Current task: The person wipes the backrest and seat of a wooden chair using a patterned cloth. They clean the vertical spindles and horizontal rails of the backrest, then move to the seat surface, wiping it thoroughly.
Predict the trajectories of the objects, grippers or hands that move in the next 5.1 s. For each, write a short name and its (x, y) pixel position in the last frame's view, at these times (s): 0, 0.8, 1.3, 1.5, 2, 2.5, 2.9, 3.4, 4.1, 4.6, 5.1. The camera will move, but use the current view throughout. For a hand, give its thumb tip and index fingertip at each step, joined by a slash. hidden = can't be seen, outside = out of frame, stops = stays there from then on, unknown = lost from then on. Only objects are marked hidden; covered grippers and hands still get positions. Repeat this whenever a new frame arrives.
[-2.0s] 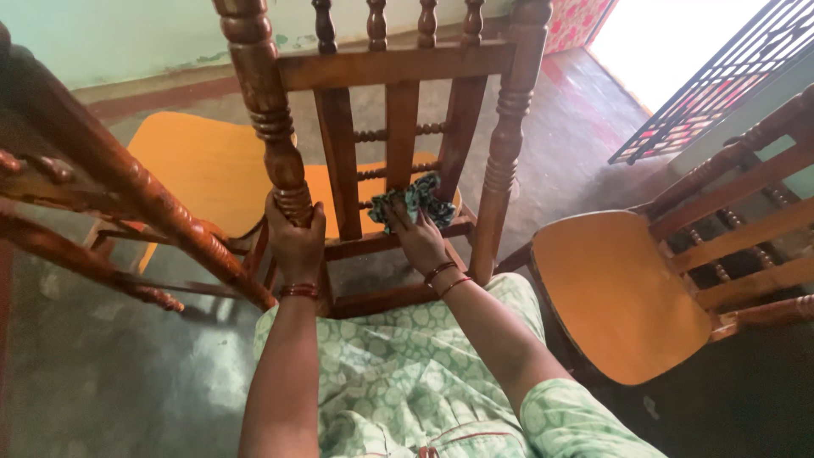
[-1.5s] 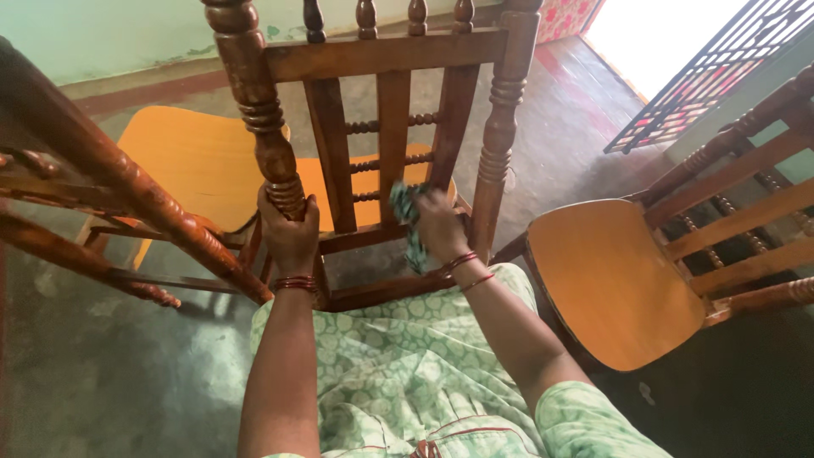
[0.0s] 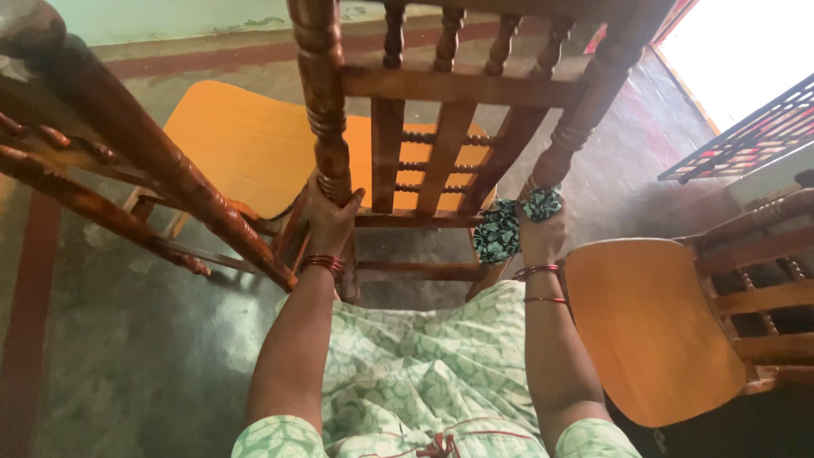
green patterned cloth: (506, 225) (503, 159) (499, 146) (518, 202) outside outside outside outside (704, 76) (686, 74) (575, 165)
wooden chair with orange seat: (420, 172) (438, 112) (436, 70) (417, 82) stops
wooden chair with orange seat: (693, 312) (693, 312) (693, 312) (693, 312) (693, 312) (675, 290) (667, 275) (614, 242) (549, 202) (533, 202) (488, 205)
left hand: (362, 192)/(326, 168) (399, 139)/(368, 126) (376, 66)/(365, 66) (381, 118)/(371, 120) (429, 176)/(420, 170) (464, 192)/(457, 184) (586, 173)/(578, 161) (535, 176)/(525, 168) (451, 210)/(440, 202) (438, 248)/(425, 246) (405, 261)/(391, 257)
right hand: (518, 208)/(554, 194) (516, 133)/(535, 131) (503, 133)/(514, 97) (526, 179)/(533, 167) outside outside outside unknown

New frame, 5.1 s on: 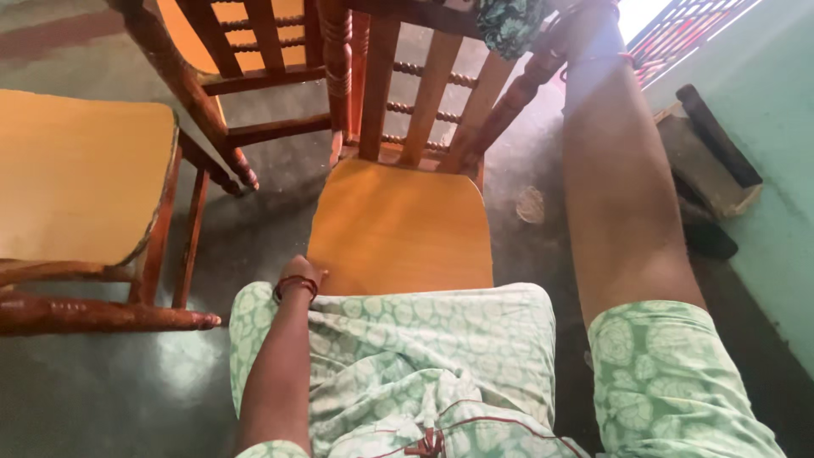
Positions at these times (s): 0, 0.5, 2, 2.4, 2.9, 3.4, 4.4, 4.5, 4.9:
green patterned cloth: (491, 132) (413, 225) (433, 256) (396, 239) (406, 187) (412, 273) (378, 175) (405, 186) (460, 231)
left hand: (326, 267)/(309, 265) (357, 265)/(336, 223) (371, 282)/(347, 229) (369, 284)/(346, 229) (369, 286)/(346, 231) (371, 285)/(348, 228) stops

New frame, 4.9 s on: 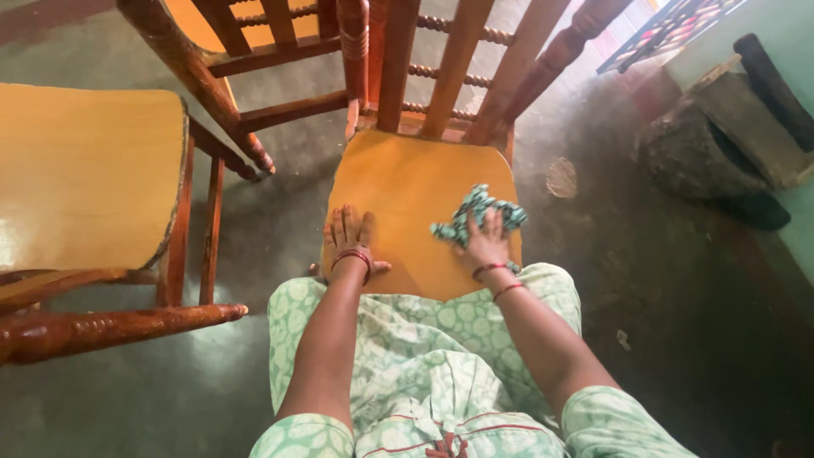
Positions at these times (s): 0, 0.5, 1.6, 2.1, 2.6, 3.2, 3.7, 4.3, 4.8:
green patterned cloth: (478, 214) (452, 219) (419, 157) (471, 213) (437, 249) (396, 201) (409, 167) (424, 189) (465, 161)
left hand: (390, 268)/(366, 211) (389, 265)/(366, 209) (378, 213)/(362, 196) (382, 214)/(367, 197) (397, 233)/(392, 210) (384, 232)/(391, 220) (365, 204)/(354, 190) stops
right hand: (451, 245)/(469, 209) (440, 244)/(439, 220) (412, 179)/(409, 151) (459, 235)/(461, 210) (457, 220)/(468, 196) (386, 227)/(404, 193) (412, 185)/(406, 175) (422, 207)/(422, 193) (472, 174)/(465, 160)

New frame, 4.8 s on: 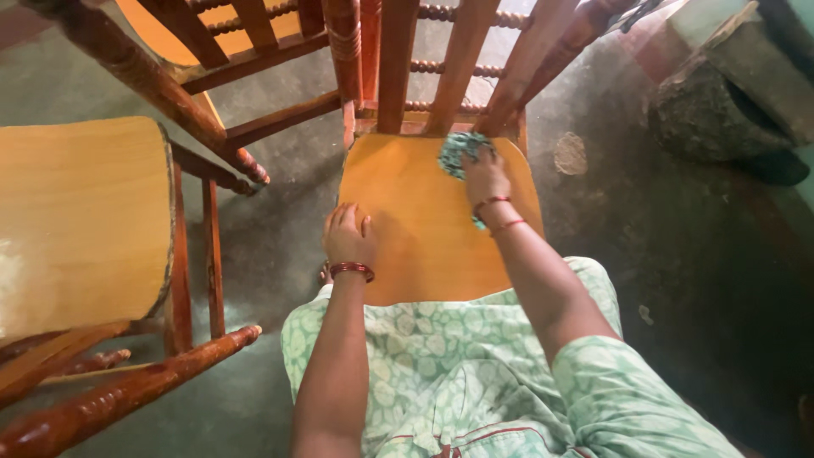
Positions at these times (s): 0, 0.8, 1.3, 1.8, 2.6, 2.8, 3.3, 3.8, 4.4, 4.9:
green patterned cloth: (463, 155) (408, 190) (398, 58) (411, 177) (450, 91) (443, 147) (446, 201) (485, 99) (464, 161) (427, 253)
left hand: (367, 219)/(355, 205) (379, 225)/(363, 207) (378, 225)/(362, 207) (391, 257)/(373, 212) (393, 266)/(376, 212) (393, 266)/(377, 210) (392, 265)/(377, 207) (392, 265)/(379, 209) (392, 265)/(377, 209) (385, 270)/(369, 221)
right hand: (472, 169)/(463, 154) (409, 174)/(413, 174) (412, 78)/(380, 48) (426, 199)/(404, 175) (446, 112)/(444, 80) (444, 178)/(431, 154) (446, 222)/(449, 199) (491, 99)/(504, 80) (461, 181)/(462, 152) (444, 274)/(422, 250)

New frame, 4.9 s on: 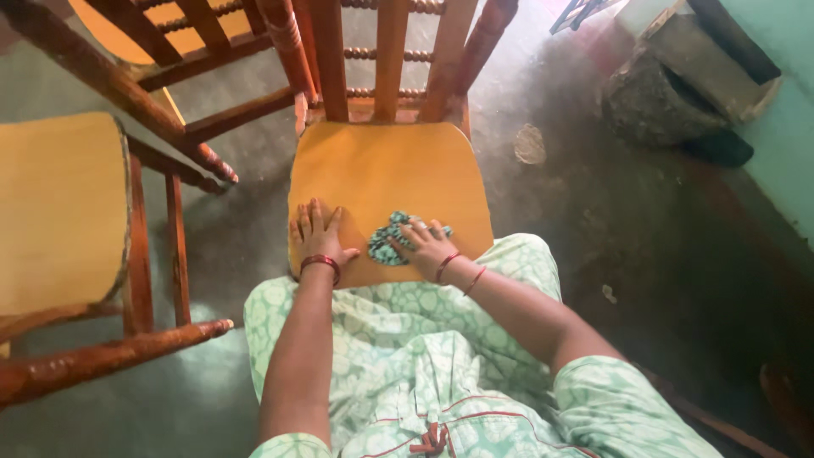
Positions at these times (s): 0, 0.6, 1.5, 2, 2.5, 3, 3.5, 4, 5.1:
green patterned cloth: (398, 238) (399, 225) (356, 206) (334, 130) (468, 145) (340, 207) (359, 133) (462, 164) (333, 187)
left hand: (357, 255)/(338, 209) (339, 264)/(337, 223) (362, 254)/(336, 221) (376, 267)/(335, 222) (375, 262)/(330, 222) (371, 256)/(324, 222) (373, 261)/(331, 222) (374, 257)/(327, 218) (370, 263)/(332, 214)
right hand: (415, 257)/(392, 235) (405, 239)/(403, 226) (360, 229)/(357, 204) (352, 151)/(347, 137) (470, 162)/(470, 141) (346, 229)/(336, 203) (370, 153)/(367, 143) (456, 184)/(455, 162) (340, 211)/(327, 186)

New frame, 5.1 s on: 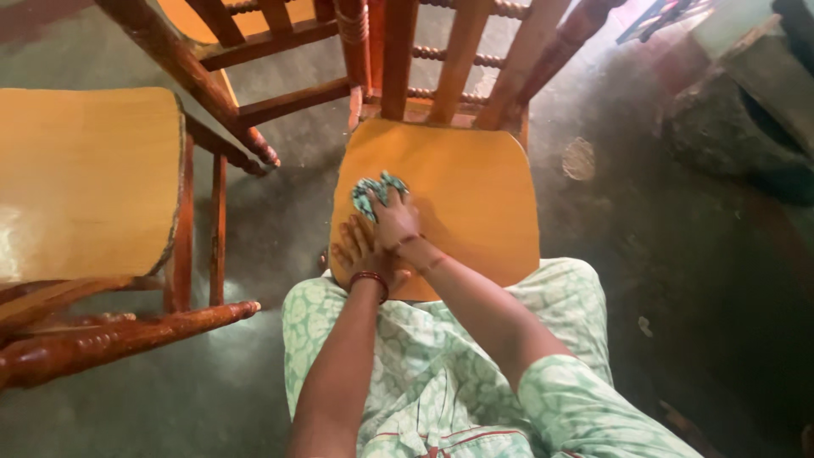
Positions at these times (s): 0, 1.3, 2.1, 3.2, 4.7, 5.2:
green patterned cloth: (378, 193) (442, 251) (370, 173) (434, 257) (508, 184) (480, 232)
left hand: (408, 276)/(375, 221) (408, 271)/(377, 213) (412, 275)/(382, 218) (411, 273)/(383, 216) (411, 278)/(380, 220) (396, 262)/(377, 228)
right hand: (382, 218)/(373, 191) (452, 270)/(438, 247) (377, 197)/(370, 170) (441, 276)/(423, 256) (470, 205)/(480, 177) (474, 260)/(459, 240)

